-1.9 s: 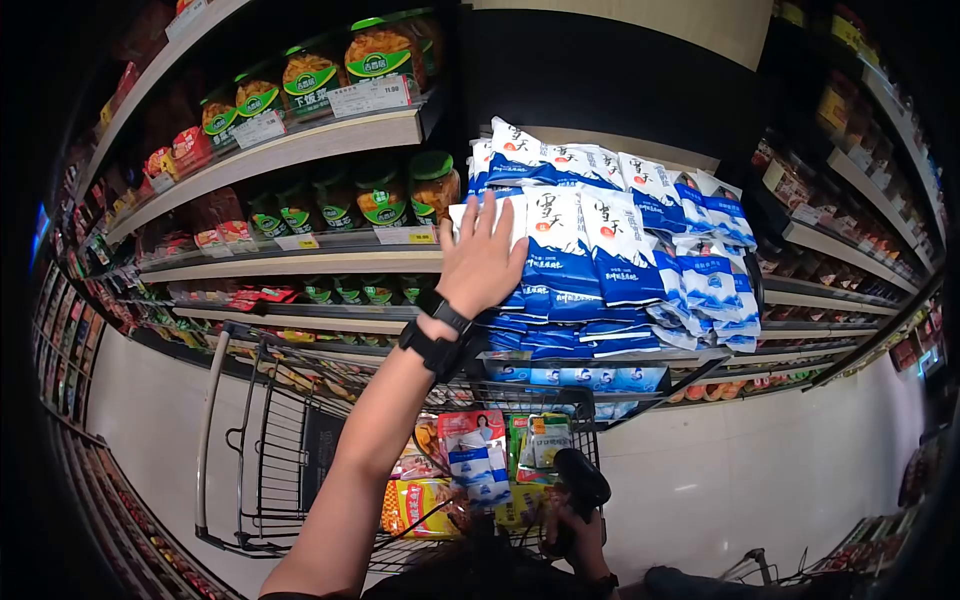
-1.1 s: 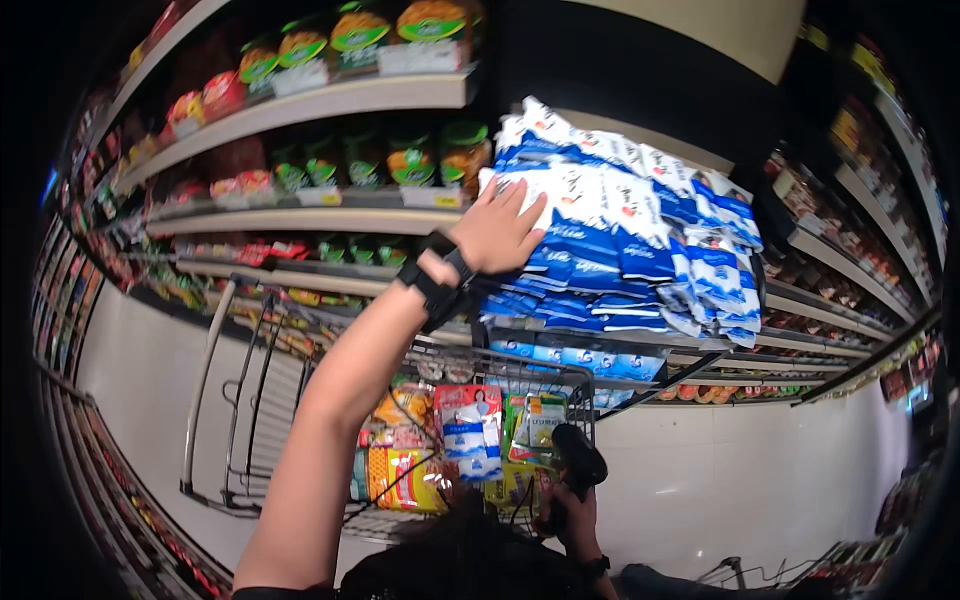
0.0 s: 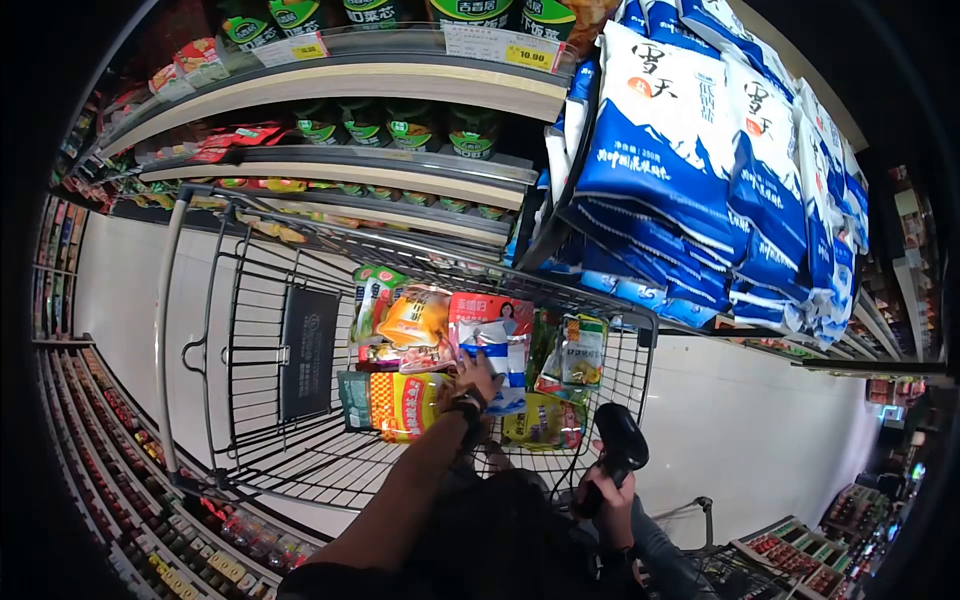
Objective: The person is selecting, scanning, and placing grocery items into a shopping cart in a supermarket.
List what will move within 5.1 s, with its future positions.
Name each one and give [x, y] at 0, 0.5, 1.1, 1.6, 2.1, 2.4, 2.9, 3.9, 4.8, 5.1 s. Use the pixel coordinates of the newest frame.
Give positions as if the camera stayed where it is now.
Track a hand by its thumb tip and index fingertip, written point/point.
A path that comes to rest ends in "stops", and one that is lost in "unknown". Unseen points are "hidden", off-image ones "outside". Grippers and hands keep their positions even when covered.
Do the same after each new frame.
black handheld barcode scanner: [619, 439] [622, 445] [589, 447] [618, 492] [651, 487] [634, 480] [645, 479] [571, 500] [614, 457] [673, 455]
white and blue salt bag: [489, 354] [467, 343] [510, 434] [537, 492] [541, 470] [545, 460] [547, 443] [514, 416] [520, 482] [587, 445]
left hand: [505, 376]/[475, 346] [474, 361]/[462, 347] [500, 434]/[511, 405] [522, 472]/[541, 442] [482, 438]/[534, 415] [495, 441]/[536, 415] [546, 471]/[548, 418] [507, 420]/[509, 386] [542, 454]/[558, 446] [604, 396]/[618, 360]
right hand: [595, 469]/[598, 446] [598, 471]/[599, 447] [561, 490]/[572, 443] [580, 538]/[598, 480] [625, 527]/[619, 484] [618, 521]/[613, 467] [623, 518]/[622, 470] [556, 540]/[558, 517] [582, 488]/[583, 455] [614, 479]/[634, 443]

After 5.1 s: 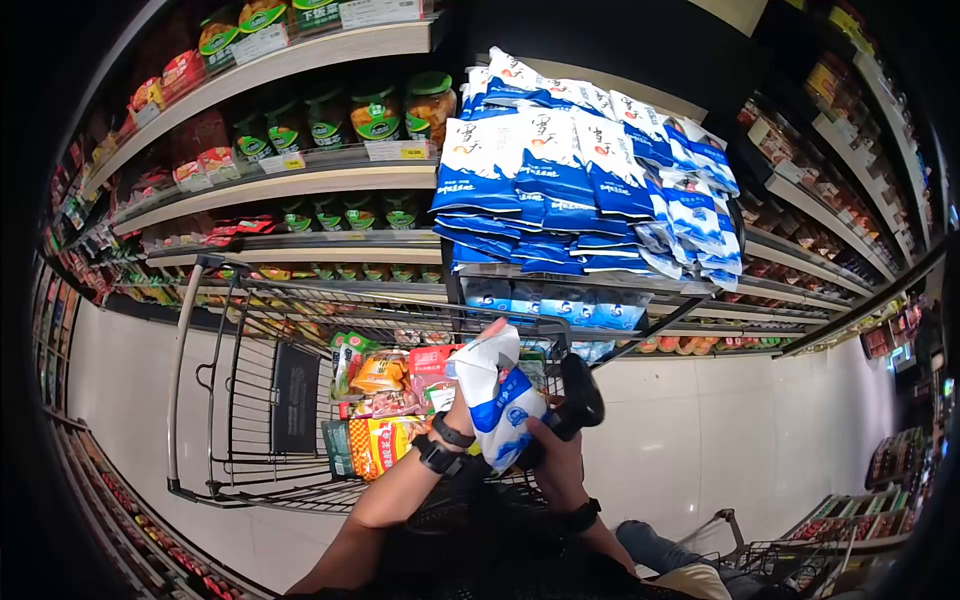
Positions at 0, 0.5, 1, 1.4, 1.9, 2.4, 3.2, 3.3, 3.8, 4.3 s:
black handheld barcode scanner: [579, 396] [689, 403] [771, 230] [718, 219] [692, 372] [587, 453] [588, 444] [579, 432] [462, 459] [458, 480]
white and blue salt bag: [499, 396] [603, 351] [697, 180] [667, 185] [681, 214] stops
white and blue salt bag: hidden hidden [471, 400] [471, 400] [471, 400] [458, 420] [442, 406] [432, 397] [334, 413] [364, 403]
left hand: [494, 347]/[504, 326] [587, 319]/[594, 291] [683, 129]/[672, 123] [680, 215]/[686, 192] [527, 307]/[543, 285] [465, 424]/[452, 414] [434, 405]/[426, 402] [417, 395]/[416, 386] [340, 382]/[348, 395] [365, 370]/[385, 382]
right hand: [528, 419]/[545, 397] [621, 395]/[655, 378] [735, 214]/[748, 216] [689, 224]/[701, 218] [658, 391]/[667, 364] [578, 482]/[575, 470] [572, 469]/[571, 456] [563, 462]/[559, 454] [461, 515]/[453, 477] [462, 526]/[453, 500]

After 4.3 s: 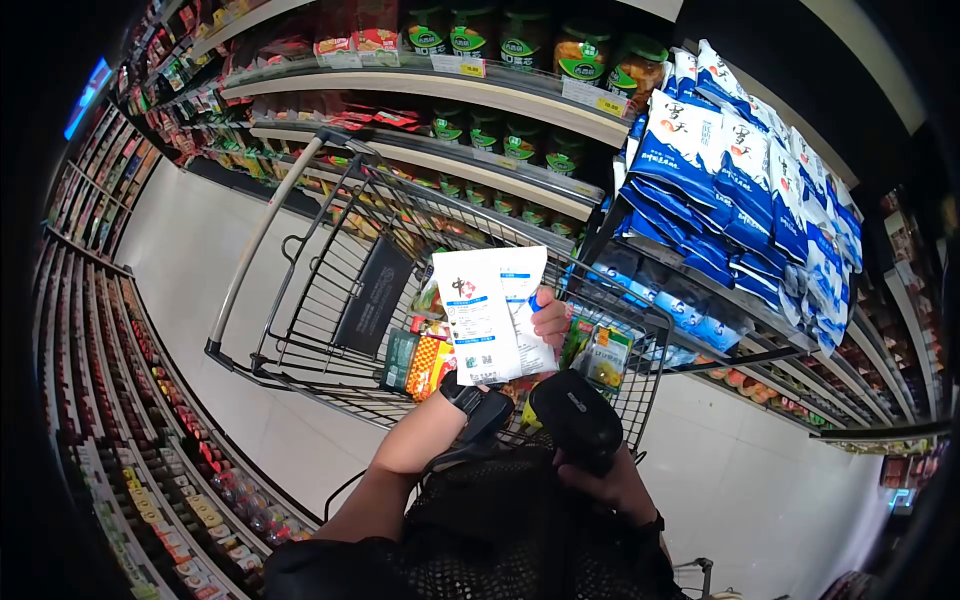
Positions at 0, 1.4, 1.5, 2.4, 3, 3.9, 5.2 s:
black handheld barcode scanner: [576, 420] [614, 386] [640, 373] [896, 351] [870, 305] [686, 440] [626, 422]
white and blue salt bag: [495, 313] [519, 283] [569, 299] [891, 288] [848, 250] [841, 282] [841, 282]
left hand: [515, 280]/[535, 300] [529, 258]/[554, 254] [557, 250]/[579, 261] [867, 302]/[887, 264] [849, 284]/[856, 257] [425, 391]/[415, 381] [413, 390]/[405, 391]
right hand: [562, 468]/[562, 439] [587, 422]/[607, 376] [602, 408]/[622, 371] [877, 341]/[887, 332] [851, 293]/[861, 296] [675, 466]/[675, 443] [620, 437]/[622, 429]

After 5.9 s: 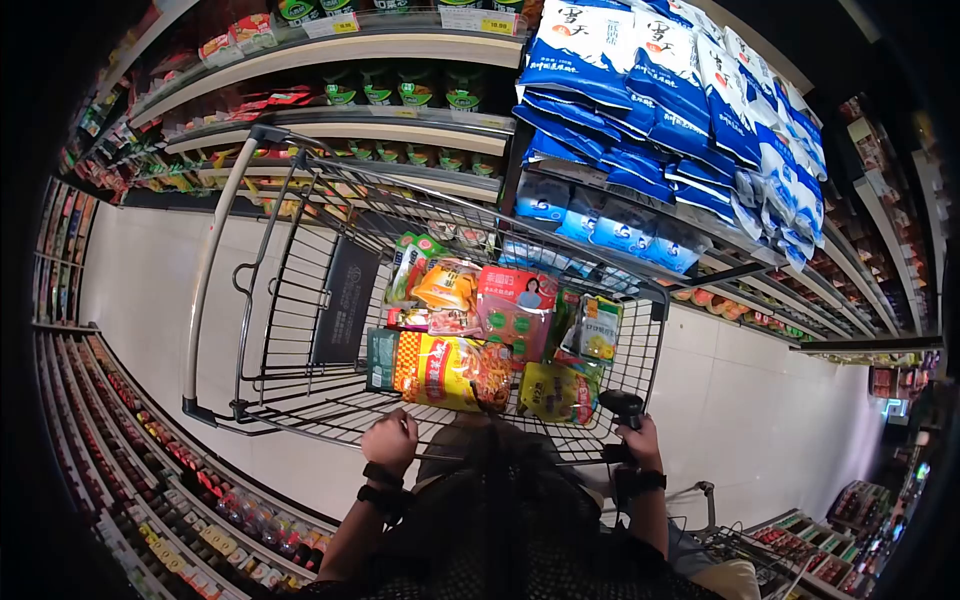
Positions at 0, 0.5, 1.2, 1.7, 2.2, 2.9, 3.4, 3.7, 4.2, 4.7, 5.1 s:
black handheld barcode scanner: [622, 406] [635, 411] [657, 406] [662, 403] [693, 404] [735, 411] [759, 412] [769, 411] [786, 408] [800, 404] [809, 404]
wire shopping cart with groceries: [427, 312] [444, 310] [491, 312] [505, 319] [545, 335] [620, 356] [661, 366] [692, 368] [722, 372] [740, 370] [766, 376]
left hand: [406, 412]/[402, 415] [446, 425]/[436, 431] [475, 440]/[464, 440] [488, 437]/[473, 440] [539, 452]/[525, 453] [625, 465]/[608, 470] [673, 469]/[659, 473] [694, 467]/[685, 470] [722, 461]/[712, 466] [741, 453]/[728, 456] [768, 448]/[757, 456]
right hand: [617, 422]/[619, 415] [634, 425]/[634, 414] [654, 419]/[655, 413] [658, 415]/[659, 406] [690, 420]/[691, 406] [734, 426]/[733, 414] [759, 424]/[761, 414] [767, 422]/[770, 415] [785, 417]/[787, 412] [799, 410]/[799, 410] [810, 409]/[808, 411]

